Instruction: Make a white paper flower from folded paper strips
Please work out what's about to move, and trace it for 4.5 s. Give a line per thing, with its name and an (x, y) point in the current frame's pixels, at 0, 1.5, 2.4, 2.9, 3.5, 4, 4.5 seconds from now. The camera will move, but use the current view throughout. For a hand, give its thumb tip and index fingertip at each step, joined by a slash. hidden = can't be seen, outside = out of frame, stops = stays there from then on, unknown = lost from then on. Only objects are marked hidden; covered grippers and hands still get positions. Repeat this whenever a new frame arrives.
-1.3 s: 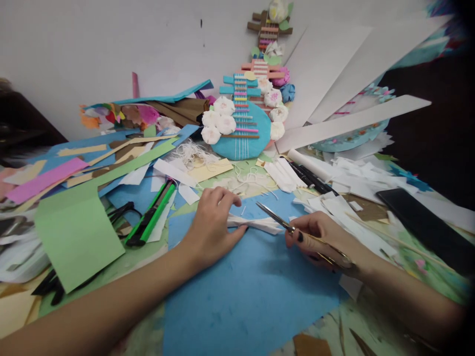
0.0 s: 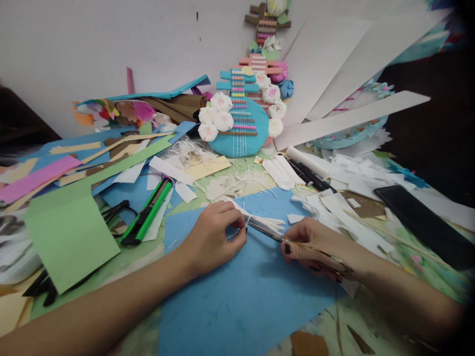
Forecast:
gold-handled scissors: (298, 246) (303, 245) (300, 243) (299, 242) (303, 236) stops
white folded paper flower: (251, 217) (251, 213) (251, 213) (251, 213) (249, 205) stops
left hand: (241, 226)/(243, 233) (239, 215)/(241, 214) (242, 216)/(242, 215) (241, 217)/(241, 216) (235, 210)/(238, 207) stops
right hand: (277, 251)/(292, 265) (282, 249)/(292, 259) (283, 251)/(296, 257) (280, 246)/(296, 256) (285, 241)/(295, 251) (285, 233)/(297, 246) (282, 237)/(295, 245)

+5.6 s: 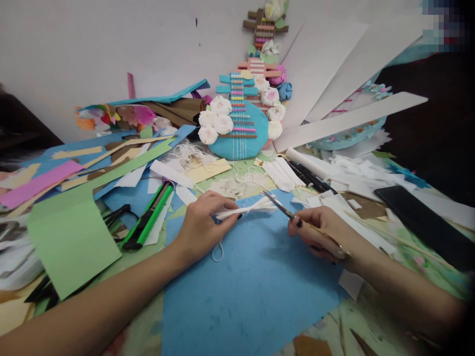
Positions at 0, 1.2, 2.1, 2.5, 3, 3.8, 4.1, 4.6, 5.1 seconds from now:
gold-handled scissors: (306, 227) (318, 209) stops
white folded paper flower: (249, 209) (261, 235) (262, 236) (266, 225) (262, 236) (261, 233) (263, 237) (265, 232) (264, 231)
left hand: (236, 213)/(238, 211) (250, 234)/(258, 236) (255, 233)/(262, 239) (249, 217)/(253, 211) (260, 243)/(256, 238) (266, 233)/(251, 224) (271, 247)/(253, 228) (272, 255)/(263, 233) (256, 247)/(261, 241)
right hand: (286, 222)/(294, 236) (270, 233)/(264, 236) (270, 235)/(269, 243) (277, 226)/(276, 231) (272, 232)/(263, 236) (272, 235)/(265, 228) (273, 240)/(262, 223) stops

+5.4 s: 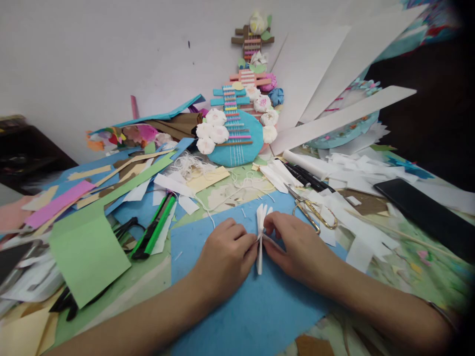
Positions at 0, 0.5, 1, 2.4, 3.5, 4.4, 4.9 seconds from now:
white folded paper flower: (260, 235) (260, 236) (258, 239) (261, 234) (258, 254) stops
left hand: (257, 242)/(255, 250) (252, 241)/(255, 245) (251, 249)/(256, 247) (252, 246)/(260, 235) (251, 245)/(253, 249) (255, 259)/(257, 260) (253, 254)/(255, 251)
right hand: (268, 240)/(266, 234) (268, 238)/(266, 243) (268, 241)/(260, 244) (271, 237)/(264, 235) (271, 258)/(265, 260) (267, 255)/(269, 258) (271, 254)/(272, 258)

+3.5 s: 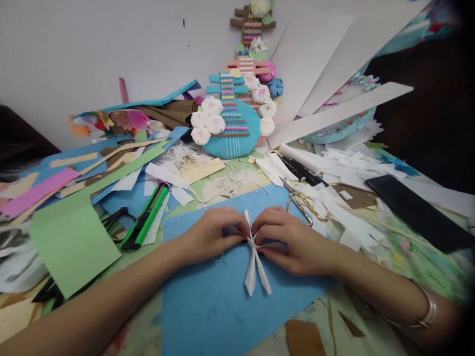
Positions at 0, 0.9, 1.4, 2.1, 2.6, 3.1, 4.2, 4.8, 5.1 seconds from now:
white folded paper flower: (252, 244) (253, 243) (254, 241) (255, 242) (257, 246) (254, 233) (251, 219) (255, 240) (255, 248)
left hand: (245, 236)/(247, 239) (249, 249)/(251, 250) (247, 244)/(249, 241) (252, 244)/(254, 247) (254, 246)/(254, 257) (252, 238)/(253, 232) (239, 221)/(236, 225) (230, 246)/(236, 244) (232, 263)/(240, 260)
right hand: (264, 248)/(258, 250) (261, 246)/(263, 249) (265, 244)/(265, 248) (261, 245)/(260, 247) (260, 246)/(264, 254) (261, 241)/(255, 233) (269, 221)/(262, 222) (284, 242)/(272, 244) (279, 244)/(262, 244)

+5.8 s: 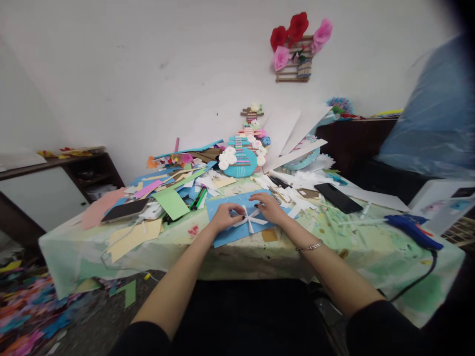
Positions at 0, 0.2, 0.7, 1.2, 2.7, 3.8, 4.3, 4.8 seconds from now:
left hand: (243, 217)/(245, 215) (240, 216)/(244, 213) (245, 217)/(245, 217) (241, 215)/(245, 215) (236, 210)/(239, 209) (243, 214)/(242, 217) (248, 217)/(247, 215) (245, 213)/(245, 209)
right hand: (258, 205)/(249, 202) (252, 213)/(252, 213) (253, 215)/(251, 216) (262, 212)/(251, 215) (304, 199)/(303, 197) (250, 211)/(255, 212) (247, 208)/(248, 208) (247, 204)/(247, 204)

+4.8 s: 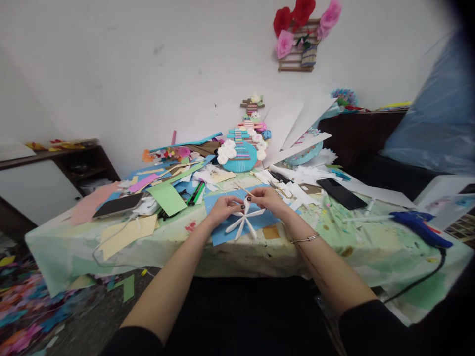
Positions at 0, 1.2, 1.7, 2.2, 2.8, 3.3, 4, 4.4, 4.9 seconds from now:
left hand: (245, 209)/(245, 205) (244, 208)/(241, 205) (243, 207)/(240, 205) (241, 205)/(240, 203) (244, 207)/(240, 202) (244, 207)/(240, 204) (241, 203)/(241, 196) stops
right hand: (247, 199)/(247, 200) (245, 204)/(243, 201) (245, 203)/(245, 202) (245, 204)/(247, 205) (246, 202)/(247, 203) (245, 203)/(248, 204) (271, 181)/(259, 182) (258, 195)/(252, 187) (259, 199)/(248, 200)

